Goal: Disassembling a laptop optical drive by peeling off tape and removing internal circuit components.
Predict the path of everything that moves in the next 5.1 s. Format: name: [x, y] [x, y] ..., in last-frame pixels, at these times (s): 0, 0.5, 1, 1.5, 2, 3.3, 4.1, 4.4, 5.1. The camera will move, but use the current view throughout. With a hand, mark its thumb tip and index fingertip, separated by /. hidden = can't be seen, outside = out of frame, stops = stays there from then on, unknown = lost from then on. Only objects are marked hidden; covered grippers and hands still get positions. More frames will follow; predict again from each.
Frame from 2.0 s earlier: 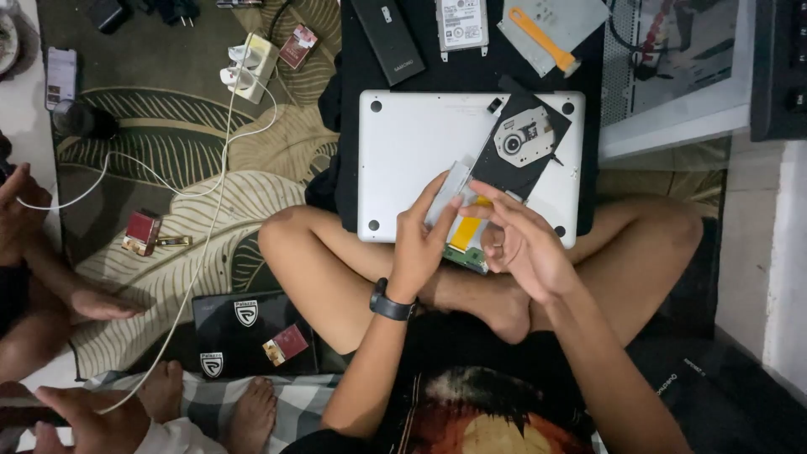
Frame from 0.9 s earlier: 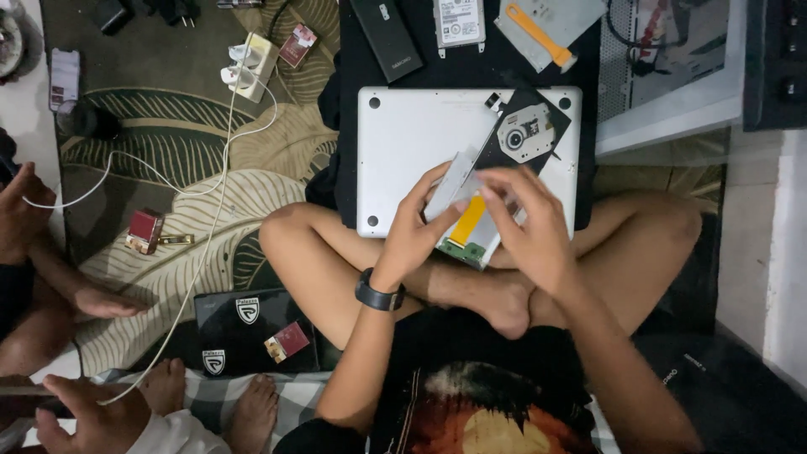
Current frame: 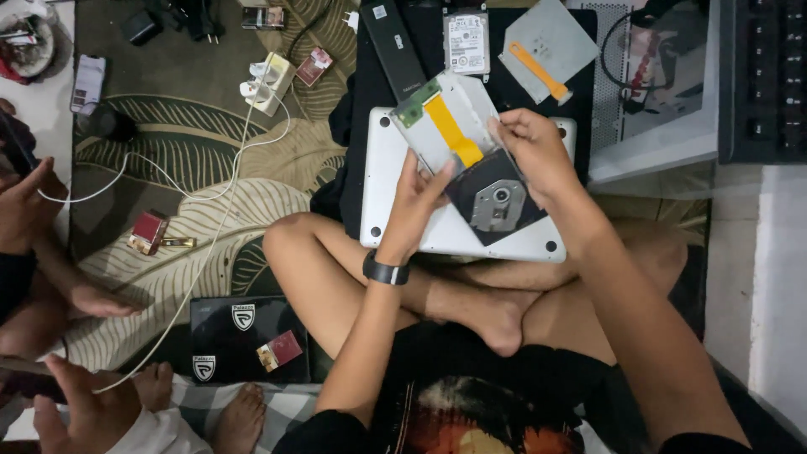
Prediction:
slim optical drive with black tray and yellow ribbon cable: [469, 155] [460, 170] [459, 169] [457, 164] [460, 163] [451, 160] [453, 159] [457, 162] [461, 163]
left hand: [447, 167]/[419, 135] [431, 154]/[435, 138] [430, 158]/[438, 148] [431, 162]/[430, 147] [440, 169]/[434, 150] [432, 164]/[419, 133] [431, 162]/[421, 137] [427, 149]/[425, 139] [430, 151]/[422, 129]
right hand: [492, 123]/[492, 121] [490, 148]/[496, 147] [485, 143]/[498, 144] [481, 137]/[491, 101] [480, 127]/[495, 106] [480, 141]/[472, 87] [481, 128]/[492, 88] [532, 183]/[547, 166] [507, 179]/[501, 179]

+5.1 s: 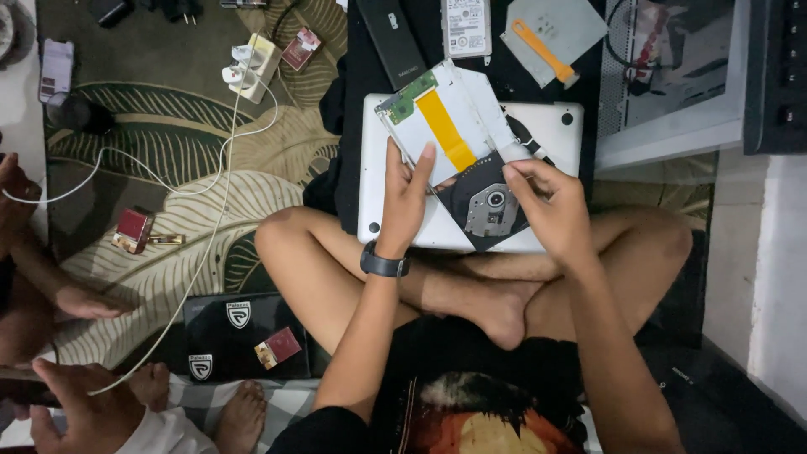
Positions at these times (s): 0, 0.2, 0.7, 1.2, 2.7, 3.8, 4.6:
slim optical drive with black tray and yellow ribbon cable: [462, 155] [463, 158] [459, 157] [461, 160] [456, 156] [539, 252] [553, 282]
left hand: [429, 144]/[419, 120] [434, 145]/[428, 125] [429, 143]/[420, 124] [433, 141]/[424, 126] [426, 144]/[402, 115] [522, 240]/[502, 230] [525, 255]/[520, 221]
right hand: [509, 171]/[503, 170] [506, 168]/[499, 169] [503, 170]/[498, 171] [495, 149]/[495, 149] [505, 157]/[506, 134] [585, 233]/[561, 207] [593, 254]/[585, 214]

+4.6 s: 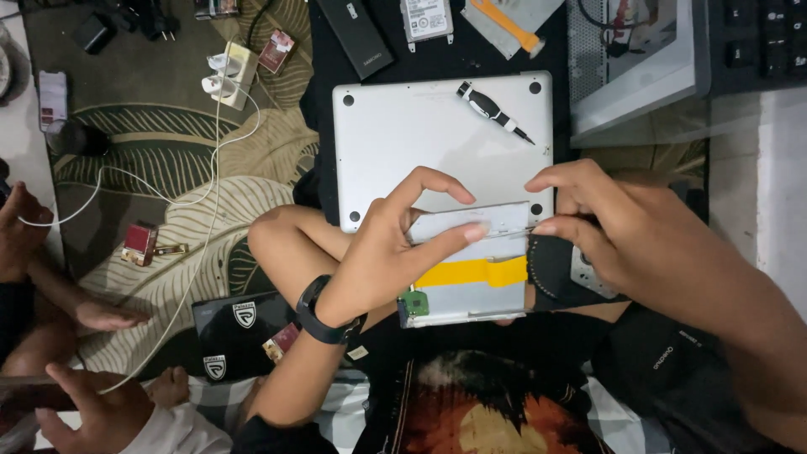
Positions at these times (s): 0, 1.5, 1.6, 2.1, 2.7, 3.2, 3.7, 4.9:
slim optical drive with black tray and yellow ribbon cable: [508, 262] [498, 241] [498, 242] [498, 248] [500, 246] [500, 252] [502, 252] [546, 224]
left hand: [473, 236]/[464, 203] [467, 231]/[473, 201] [467, 229]/[472, 204] [470, 234]/[467, 215] [470, 233]/[467, 216] [470, 238]/[469, 217] [473, 238]/[468, 219] [449, 246]/[466, 233]
right hand: [553, 230]/[542, 190] [519, 223]/[525, 221] [519, 224]/[527, 224] [518, 229]/[524, 226] [521, 228]/[521, 210] [518, 235]/[520, 221] [518, 237]/[527, 228] [611, 183]/[687, 107]

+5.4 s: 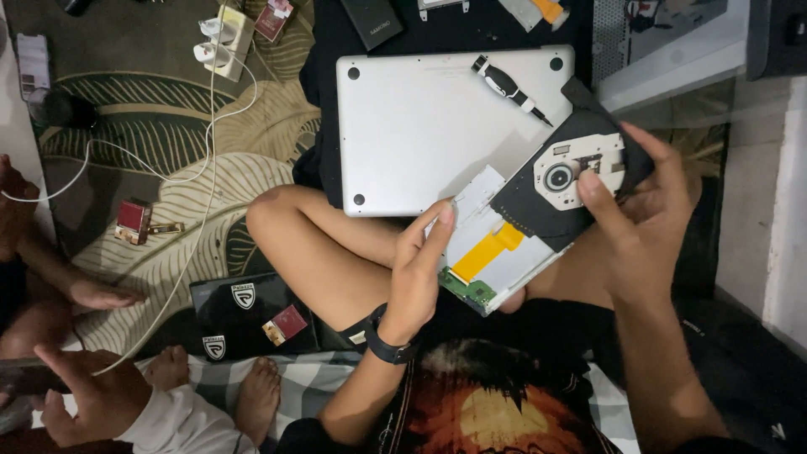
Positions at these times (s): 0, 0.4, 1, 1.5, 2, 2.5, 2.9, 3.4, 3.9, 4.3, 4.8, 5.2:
slim optical drive with black tray and yellow ribbon cable: [540, 209] [526, 218] [521, 226] [516, 229] [485, 199] [476, 208] [470, 206] [475, 203] [479, 198] [476, 196] [465, 204] [465, 205]
left hand: [447, 220]/[465, 205] [441, 215]/[461, 201] [443, 218]/[463, 207] [455, 222]/[480, 198] [454, 217]/[452, 198] [432, 229]/[438, 204] [378, 220]/[386, 194] [378, 207]/[394, 191] [387, 207]/[405, 192] [385, 200]/[398, 180] [416, 204]/[427, 185] [414, 209]/[431, 196]
right hand: [583, 186]/[622, 132] [570, 205]/[606, 158] [559, 216]/[605, 170] [543, 234]/[579, 184] [569, 206]/[558, 178] [514, 215]/[531, 187] [570, 186]/[579, 170] [572, 178]/[583, 172] [577, 187]/[584, 178] [562, 182]/[575, 175] [508, 208]/[533, 183] [511, 215]/[542, 182]

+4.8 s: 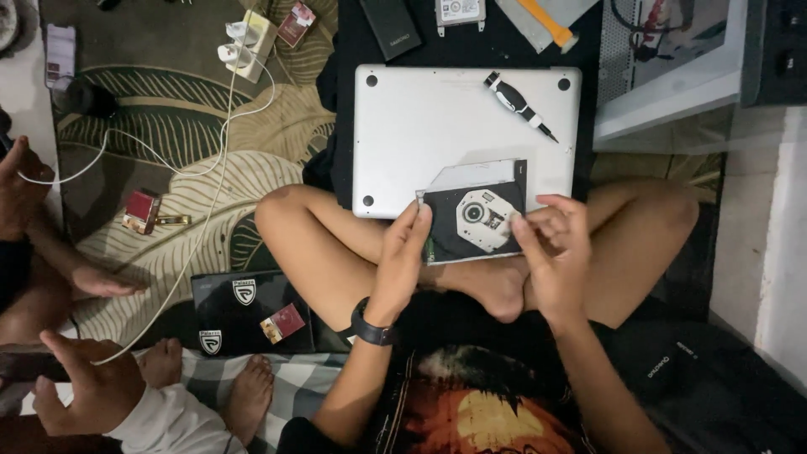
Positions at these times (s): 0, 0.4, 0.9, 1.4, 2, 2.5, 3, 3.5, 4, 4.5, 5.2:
slim optical drive with black tray and yellow ribbon cable: [474, 214] [474, 215] [485, 206] [478, 206] [407, 195] [442, 167] [442, 167] [449, 176] [452, 181] stops
black and white precision screwdriver: [520, 106] [520, 106] [520, 106] [520, 106] [520, 106] [520, 106] [520, 106] [567, 103] [535, 68] [522, 74] [490, 90]
left hand: [426, 212]/[438, 194] [425, 216]/[441, 205] [388, 212]/[400, 196] [375, 202]/[384, 185] [364, 172]/[359, 159] [423, 140]/[408, 115] [433, 132]/[395, 91] [444, 139]/[415, 117] [458, 140]/[450, 91] [459, 139]/[447, 97] [464, 139]/[449, 98]
right hand: [516, 220]/[541, 197] [519, 227]/[551, 196] [583, 202]/[624, 184] [582, 194]/[620, 176] [507, 257]/[503, 240] [605, 157]/[597, 128] [522, 129]/[536, 106] [546, 125]/[559, 112] [513, 93]/[578, 33] [499, 93]/[570, 40] [473, 107]/[506, 66]

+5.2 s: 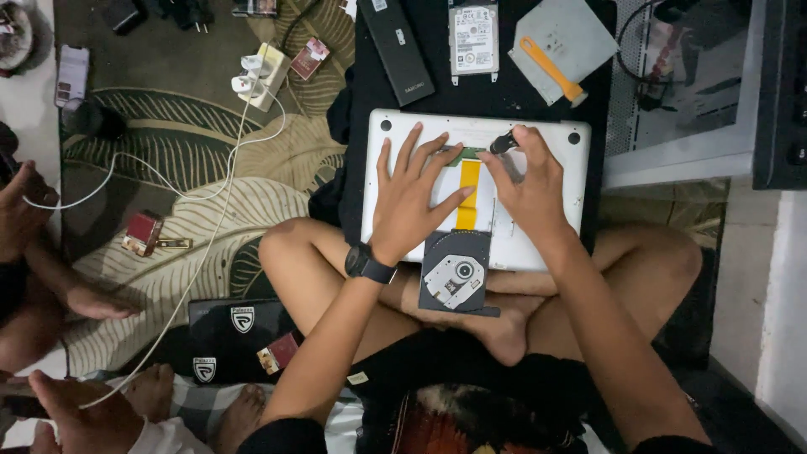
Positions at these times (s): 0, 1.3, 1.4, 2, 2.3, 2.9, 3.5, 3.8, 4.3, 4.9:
black and white precision screwdriver: [502, 144] [507, 141] [510, 136] [515, 134] [518, 133] [515, 136] [519, 130] [525, 127] [570, 115] [561, 119]
left hand: [475, 190]/[462, 149] [478, 188]/[465, 149] [477, 189]/[464, 148] [479, 190]/[465, 148] [478, 191]/[465, 148] [478, 191]/[465, 149] [477, 191]/[464, 148] [477, 191]/[464, 150] [478, 194]/[465, 147] [511, 162]/[503, 149]
right hand: [484, 157]/[519, 125] [497, 158]/[528, 122] [492, 154]/[533, 119] [496, 152]/[541, 113] [504, 152]/[545, 114] [497, 151]/[537, 114] [498, 148]/[550, 108] [503, 147]/[555, 108] [549, 127]/[630, 91] [549, 126]/[622, 86]

